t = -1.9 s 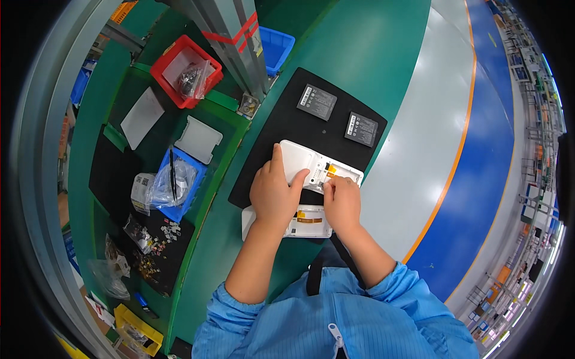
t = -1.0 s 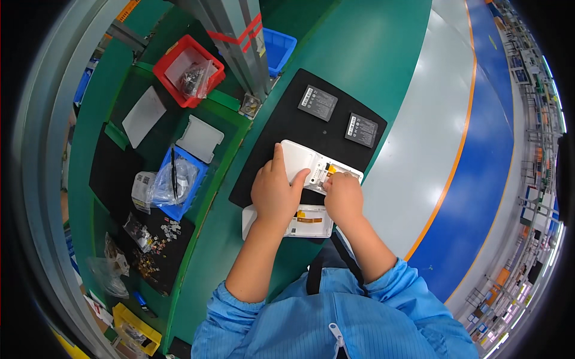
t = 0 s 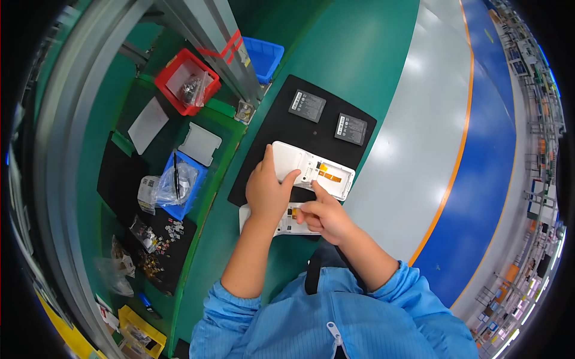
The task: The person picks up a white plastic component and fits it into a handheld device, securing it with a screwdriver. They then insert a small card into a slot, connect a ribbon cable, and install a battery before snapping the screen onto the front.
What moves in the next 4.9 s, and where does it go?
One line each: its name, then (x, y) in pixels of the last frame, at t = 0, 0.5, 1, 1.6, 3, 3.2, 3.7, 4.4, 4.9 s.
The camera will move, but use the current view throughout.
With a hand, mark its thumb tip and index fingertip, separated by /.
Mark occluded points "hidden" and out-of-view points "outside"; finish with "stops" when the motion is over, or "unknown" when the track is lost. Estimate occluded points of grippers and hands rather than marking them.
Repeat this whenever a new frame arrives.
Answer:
small dark card: hidden hidden hidden hidden hidden hidden hidden (293, 241) (305, 208)
small dark card: hidden (307, 257) (295, 227) (295, 224) hidden hidden (291, 223) hidden hidden
left hand: (294, 172)/(267, 151) (264, 237)/(305, 231) (267, 238)/(252, 229) (262, 228)/(244, 218) (261, 226)/(244, 217) (260, 227)/(242, 218) (261, 228)/(243, 218) (242, 230)/(278, 216) (284, 201)/(284, 185)
right hand: (305, 207)/(305, 185) (315, 249)/(308, 240) (301, 228)/(300, 223) (297, 225)/(300, 223) (296, 243)/(295, 223) (300, 241)/(295, 222) (309, 245)/(294, 226) (301, 243)/(300, 233) (315, 209)/(316, 206)

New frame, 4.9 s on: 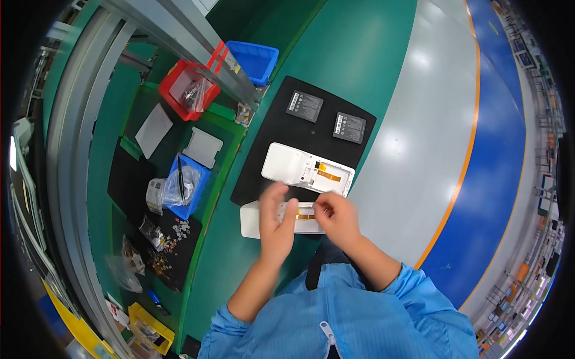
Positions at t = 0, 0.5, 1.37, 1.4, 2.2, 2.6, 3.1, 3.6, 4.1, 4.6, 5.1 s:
white handheld terminal: (295, 219) (295, 219) (295, 219) (295, 219) (295, 219) (295, 219) (295, 219) (281, 220) (287, 226) (283, 243) (283, 243)
black rectangular battery: (349, 127) (349, 127) (349, 127) (349, 127) (349, 127) (349, 127) (349, 127) (349, 127) (349, 127) (346, 134) (341, 196)
small dark card: (302, 206) (313, 182) hidden hidden (310, 182) (312, 181) (310, 182) (310, 182) hidden hidden hidden
left hand: (281, 200)/(283, 185) (291, 172)/(267, 147) (295, 170)/(270, 145) (295, 170)/(270, 145) unknown
right hand: (314, 208)/(315, 204) (317, 185)/(319, 188) (315, 181)/(317, 183) (314, 185)/(318, 183) (331, 204)/(314, 184) (330, 202)/(318, 180) (315, 220)/(305, 193) (315, 239)/(297, 224) (340, 168)/(336, 154) (354, 146)/(334, 115) (357, 196)/(333, 168)

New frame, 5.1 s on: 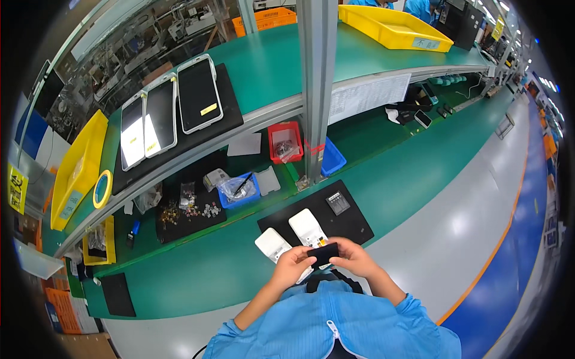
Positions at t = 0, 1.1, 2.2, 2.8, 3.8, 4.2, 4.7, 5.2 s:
black rectangular battery: (338, 203) (338, 203) (338, 203) (339, 242) (296, 264) stops
left hand: (313, 258)/(313, 249) (305, 238)/(304, 217) (302, 238)/(300, 216) (293, 259)/(281, 239) (282, 250)/(273, 226) (285, 250)/(277, 226) (284, 247)/(275, 223) (299, 265)/(267, 256)
right hand: (331, 262)/(329, 240) (317, 264)/(325, 251) (328, 246)/(339, 233) (350, 243)/(337, 226) (298, 278)/(307, 259) (300, 280)/(308, 259) (295, 277)/(305, 257) (307, 267)/(320, 258)

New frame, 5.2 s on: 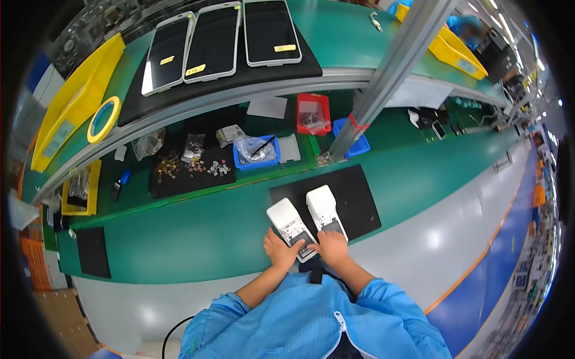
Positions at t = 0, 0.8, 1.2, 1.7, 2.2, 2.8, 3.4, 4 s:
white handheld terminal: (325, 213) (328, 210) (349, 203) (350, 206) (349, 196) (357, 199) (348, 195) (348, 195)
white handheld terminal: (291, 229) (284, 229) (260, 227) (311, 212) (309, 204) stops
left hand: (303, 244)/(269, 229) (305, 245)/(268, 238) (270, 246)/(254, 238) (312, 222)/(309, 214) (320, 209)/(292, 199) (321, 215)/(293, 204) (318, 211)/(291, 200) (316, 211)/(289, 199)
right hand: (311, 247)/(325, 240) (331, 238)/(340, 205) (353, 213)/(355, 209) (350, 216)/(347, 212) (335, 200)/(356, 179) (352, 193)/(357, 182) (337, 206)/(351, 181) (334, 204)/(350, 180)

